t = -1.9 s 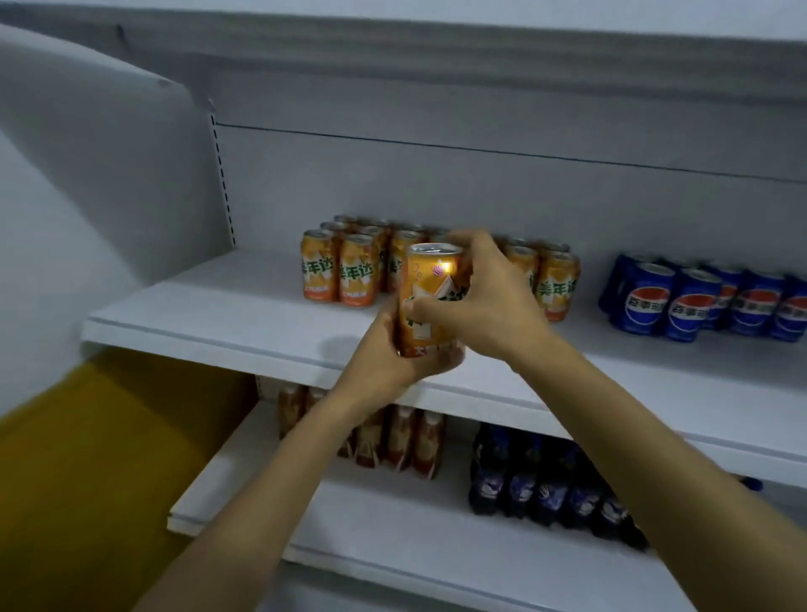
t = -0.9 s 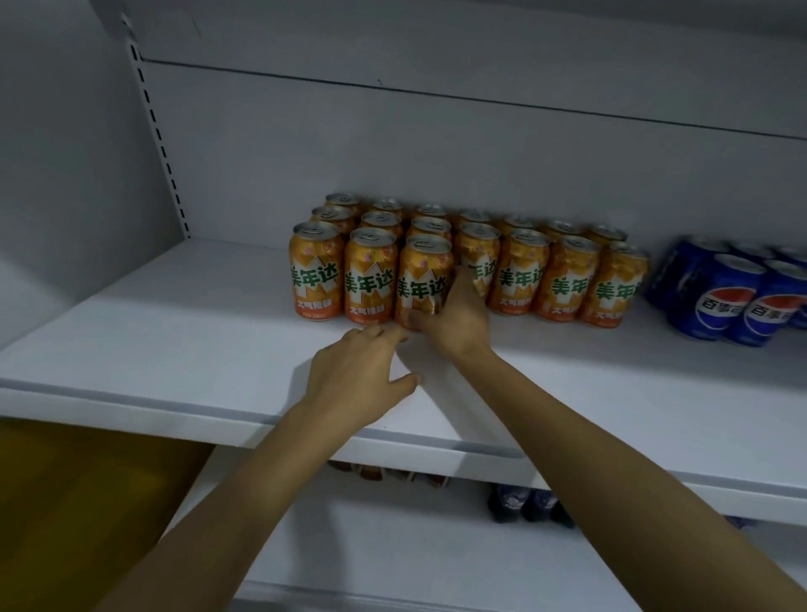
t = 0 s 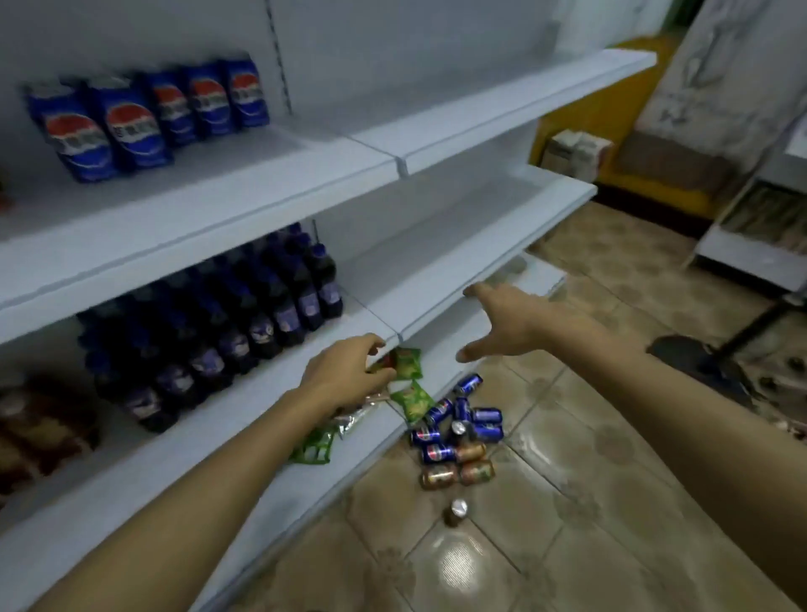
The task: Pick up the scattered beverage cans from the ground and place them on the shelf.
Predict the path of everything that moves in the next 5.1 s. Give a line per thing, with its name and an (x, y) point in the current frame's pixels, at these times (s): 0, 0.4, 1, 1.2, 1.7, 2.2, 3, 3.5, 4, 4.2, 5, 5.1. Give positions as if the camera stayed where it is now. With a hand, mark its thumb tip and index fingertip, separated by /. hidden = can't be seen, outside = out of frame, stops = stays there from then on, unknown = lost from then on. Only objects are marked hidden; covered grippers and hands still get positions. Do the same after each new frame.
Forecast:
orange Mirinda can: (438, 477) (438, 477) (438, 477) (440, 476) (450, 456) (493, 370) (245, 438) outside outside outside outside outside
left hand: (399, 368)/(387, 341) (444, 423)/(430, 411) (427, 475)/(426, 478) (429, 470)/(428, 486) (446, 448)/(437, 450) (501, 352)/(476, 334) (198, 469)/(255, 427) outside outside outside outside outside
right hand: (450, 355)/(464, 285) (488, 421)/(498, 391) (473, 460)/(473, 465) (450, 473)/(449, 476) (463, 456)/(464, 465) (489, 378)/(489, 368) (275, 468)/(216, 408) outside outside outside outside outside

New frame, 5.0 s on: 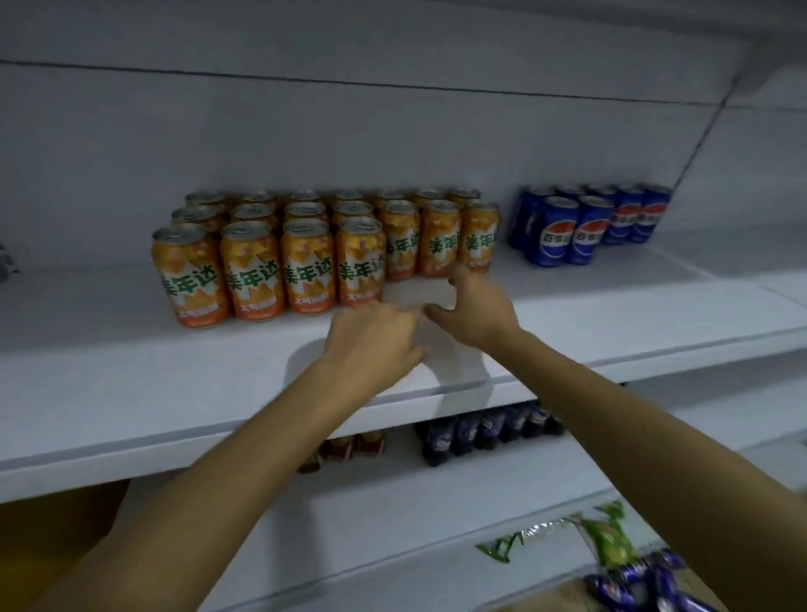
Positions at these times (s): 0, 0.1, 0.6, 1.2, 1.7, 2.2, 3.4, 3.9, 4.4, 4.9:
left hand: (431, 337)/(417, 310) (487, 336)/(474, 307) outside outside/(787, 610) outside outside outside outside outside outside
right hand: (423, 305)/(441, 271) (502, 318)/(513, 278) outside outside outside outside outside outside outside outside

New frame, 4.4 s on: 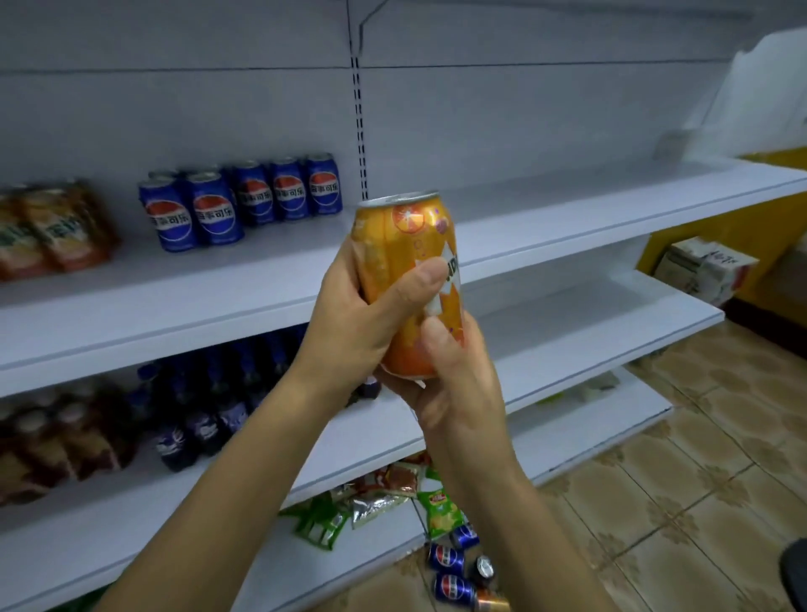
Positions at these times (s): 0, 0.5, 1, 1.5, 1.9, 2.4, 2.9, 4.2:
orange Mirinda can: (410, 285) outside outside outside outside outside outside hidden
left hand: (439, 277)/(424, 236) outside/(24, 222) outside outside outside outside outside (377, 561)/(389, 506)
right hand: (413, 313)/(409, 290) outside/(69, 312) outside outside outside outside outside outside/(510, 595)

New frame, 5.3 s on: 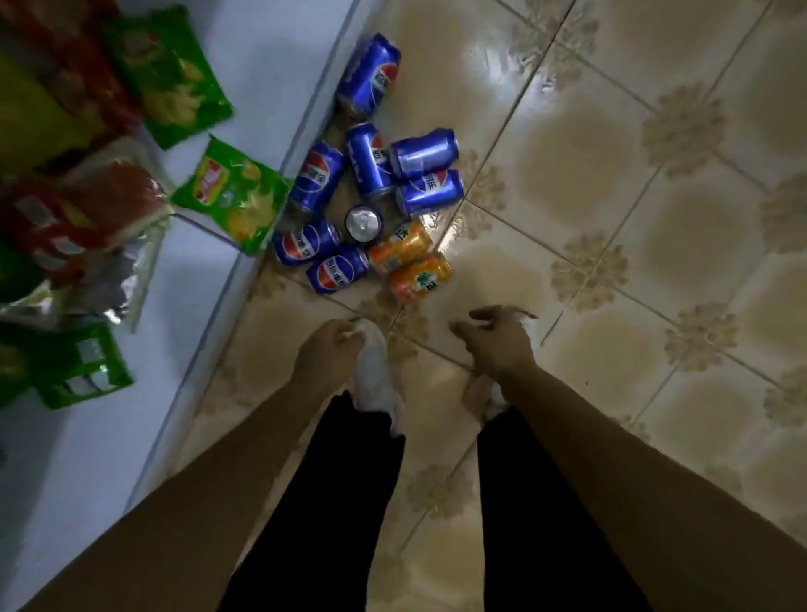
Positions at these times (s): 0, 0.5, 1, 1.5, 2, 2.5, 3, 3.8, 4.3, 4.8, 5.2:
orange Mirinda can: (420, 278) (428, 292) outside hidden hidden hidden hidden hidden hidden hidden hidden
left hand: (367, 335)/(356, 332) (409, 293)/(408, 300) unknown
right hand: (449, 321)/(469, 316) (443, 269)/(455, 280) unknown

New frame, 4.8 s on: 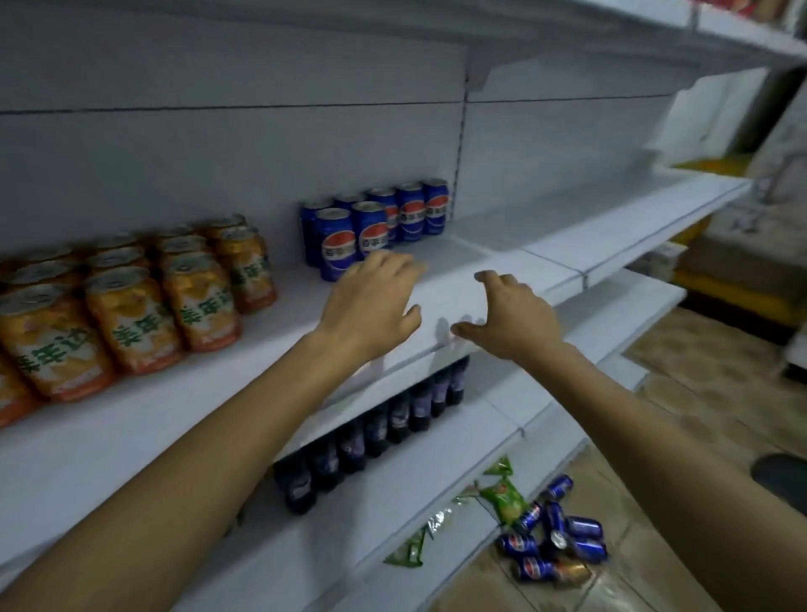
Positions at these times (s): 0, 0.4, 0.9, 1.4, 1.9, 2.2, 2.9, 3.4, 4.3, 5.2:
orange Mirinda can: (571, 573) (571, 573) (571, 573) (571, 573) (574, 576) (594, 580) (720, 453) (731, 398) (659, 550) (342, 241)
left hand: (423, 299)/(425, 251) (722, 398)/(720, 350) (643, 462)/(626, 438) (593, 566)/(590, 577) (583, 597)/(584, 606) (592, 586)/(584, 589) (715, 441)/(681, 453) (713, 403)/(747, 423) (704, 592)/(586, 578) (340, 302)/(305, 281)
right hand: (449, 323)/(477, 270) (777, 408)/outside (712, 507)/(719, 485) (643, 593)/outside (572, 562)/(586, 587) (591, 558)/(599, 589) (738, 448)/(699, 448) (764, 368)/(721, 388) (638, 561)/(571, 472) (328, 280)/(318, 161)

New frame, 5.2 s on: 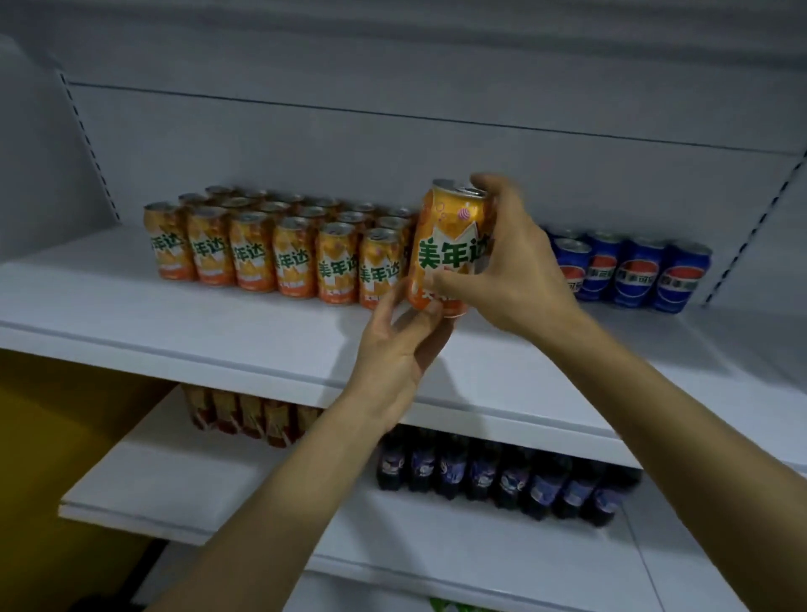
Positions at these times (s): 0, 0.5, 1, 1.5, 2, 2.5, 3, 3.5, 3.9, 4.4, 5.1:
orange Mirinda can: (449, 247) (416, 269) (413, 266) (419, 272) hidden hidden hidden hidden hidden hidden hidden
left hand: (438, 306)/(426, 276) (414, 254)/(419, 219) (420, 261)/(434, 228) (637, 373)/(663, 324) outside outside outside outside outside outside outside
right hand: (427, 278)/(472, 171) (403, 292)/(442, 228) (401, 301)/(438, 277) (611, 399)/(685, 348) outside outside outside outside outside outside outside

